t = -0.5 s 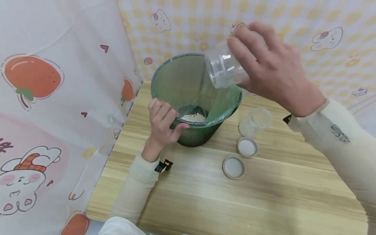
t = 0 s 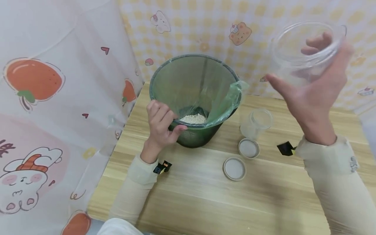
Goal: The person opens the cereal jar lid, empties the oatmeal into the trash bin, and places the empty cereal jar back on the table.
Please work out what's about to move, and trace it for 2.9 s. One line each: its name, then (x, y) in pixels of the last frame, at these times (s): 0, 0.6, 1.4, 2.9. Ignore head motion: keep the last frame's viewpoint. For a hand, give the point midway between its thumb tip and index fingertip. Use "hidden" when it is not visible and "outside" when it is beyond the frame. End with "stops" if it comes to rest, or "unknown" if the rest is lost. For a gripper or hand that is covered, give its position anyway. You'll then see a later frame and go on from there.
clear plastic cereal jar: (305, 55) (330, 110) (294, 136) (283, 142)
right hand: (293, 53) (323, 109) (292, 134) (281, 142)

